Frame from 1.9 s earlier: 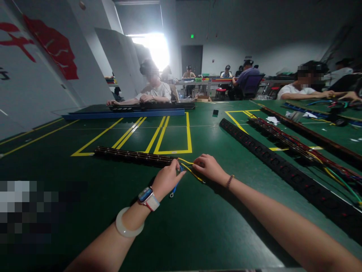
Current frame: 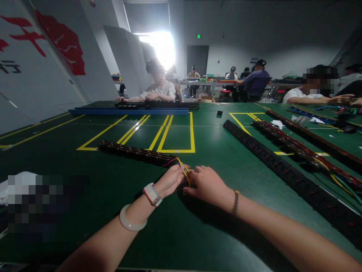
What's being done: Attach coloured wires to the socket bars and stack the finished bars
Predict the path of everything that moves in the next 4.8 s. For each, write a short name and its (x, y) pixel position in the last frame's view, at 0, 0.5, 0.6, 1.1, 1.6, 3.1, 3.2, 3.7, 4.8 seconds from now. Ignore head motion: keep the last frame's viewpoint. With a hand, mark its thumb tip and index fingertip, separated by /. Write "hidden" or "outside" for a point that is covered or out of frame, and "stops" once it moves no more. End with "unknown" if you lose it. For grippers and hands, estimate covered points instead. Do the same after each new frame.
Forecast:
left hand: (187, 166)/(189, 167) (187, 163)/(188, 169) (186, 163)/(187, 169) (187, 166)/(193, 171) (188, 165)/(190, 168) (190, 168)/(190, 171) (189, 168)/(189, 173) (185, 173)/(180, 176) (185, 163)/(185, 160)
right hand: (185, 190)/(192, 183) (201, 167)/(202, 169) (204, 161)/(205, 163) (205, 159)/(209, 161) (189, 178)/(184, 176) (195, 164)/(194, 161) (196, 165)/(195, 164) (198, 160)/(197, 159) (197, 163)/(195, 162)

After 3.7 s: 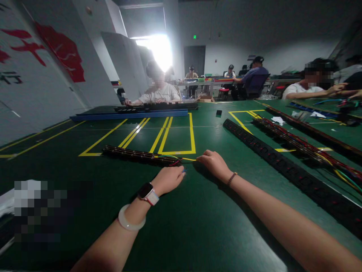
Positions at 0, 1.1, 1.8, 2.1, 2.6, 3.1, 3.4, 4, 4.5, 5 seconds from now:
left hand: (186, 174)/(181, 178) (186, 164)/(186, 162) (188, 173)/(183, 177) (189, 171)/(186, 178) (190, 168)/(190, 175) (190, 167)/(192, 171) (189, 166)/(191, 171) (188, 166)/(191, 170) (189, 168)/(192, 172) (189, 168)/(195, 171)
right hand: (199, 161)/(197, 160) (198, 164)/(196, 163) (192, 176)/(195, 172) (197, 170)/(194, 169) (192, 181)/(186, 173) (183, 191)/(183, 174) (188, 180)/(190, 178) (189, 188)/(194, 188) (207, 160)/(209, 162) (201, 161)/(206, 160)

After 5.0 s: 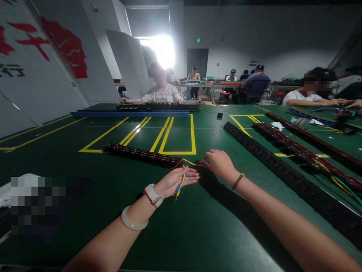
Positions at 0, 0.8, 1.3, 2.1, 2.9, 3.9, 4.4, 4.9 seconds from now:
left hand: (189, 168)/(196, 171) (188, 168)/(194, 169) (194, 179)/(196, 170) (194, 180)/(196, 170) (188, 174)/(187, 175) (181, 158)/(182, 157) (191, 175)/(191, 167) (189, 175)/(186, 176)
right hand: (202, 162)/(207, 161) (189, 173)/(186, 170) (185, 158)/(183, 159) (172, 158)/(169, 159) (203, 163)/(198, 161) (202, 165)/(198, 164) (201, 166)/(198, 166) (197, 169)/(196, 168)

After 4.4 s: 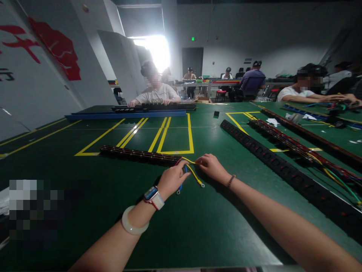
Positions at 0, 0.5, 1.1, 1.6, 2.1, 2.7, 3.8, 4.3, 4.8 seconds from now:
left hand: (189, 174)/(189, 165) (188, 174)/(185, 174) (192, 167)/(196, 169) (189, 167)/(192, 170) (189, 167)/(192, 173) (189, 167)/(190, 172) (188, 169)/(193, 170) (188, 168)/(194, 170) (193, 178)/(196, 169)
right hand: (199, 164)/(197, 164) (195, 168)/(194, 166) (194, 174)/(190, 171) (188, 176)/(189, 178) (193, 184)/(199, 187) (205, 163)/(210, 165) (191, 177)/(185, 175) (193, 166)/(186, 164) (170, 157)/(170, 158)

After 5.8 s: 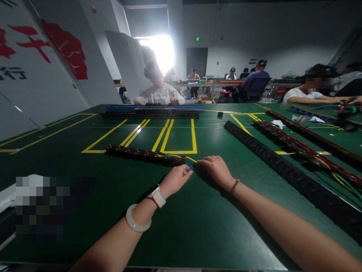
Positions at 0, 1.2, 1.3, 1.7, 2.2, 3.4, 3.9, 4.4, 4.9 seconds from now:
left hand: (193, 172)/(191, 176) (174, 155)/(175, 160) (174, 154)/(175, 159) (192, 169)/(195, 164) (190, 174)/(188, 173) (193, 168)/(197, 170) (191, 168)/(194, 171) (190, 164)/(193, 172) (192, 166)/(196, 172)
right hand: (204, 164)/(197, 163) (204, 166)/(197, 164) (203, 166)/(197, 165) (200, 164)/(197, 163) (192, 173)/(196, 165) (191, 177)/(189, 176) (190, 177)/(192, 181) (193, 185)/(202, 192) (208, 162)/(212, 163)

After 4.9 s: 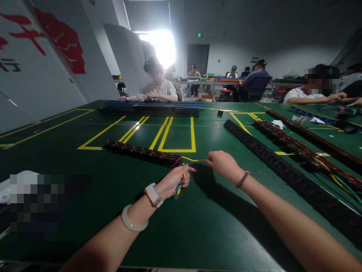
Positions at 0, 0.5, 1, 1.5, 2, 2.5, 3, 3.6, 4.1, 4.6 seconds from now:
left hand: (191, 165)/(195, 171) (189, 166)/(197, 168) (188, 166)/(193, 167) (193, 176)/(195, 166) (198, 176)/(199, 167) (195, 173)/(193, 172) (187, 172)/(186, 175) (188, 170)/(182, 173) (186, 164)/(179, 171) (193, 172)/(184, 179)
right hand: (207, 161)/(210, 163) (203, 159)/(207, 159) (189, 178)/(185, 175) (174, 155)/(173, 153) (177, 159)/(173, 150) (201, 165)/(199, 162) (201, 164)/(200, 164) (202, 164)/(200, 164) (202, 164)/(200, 164) (199, 165)/(199, 165)

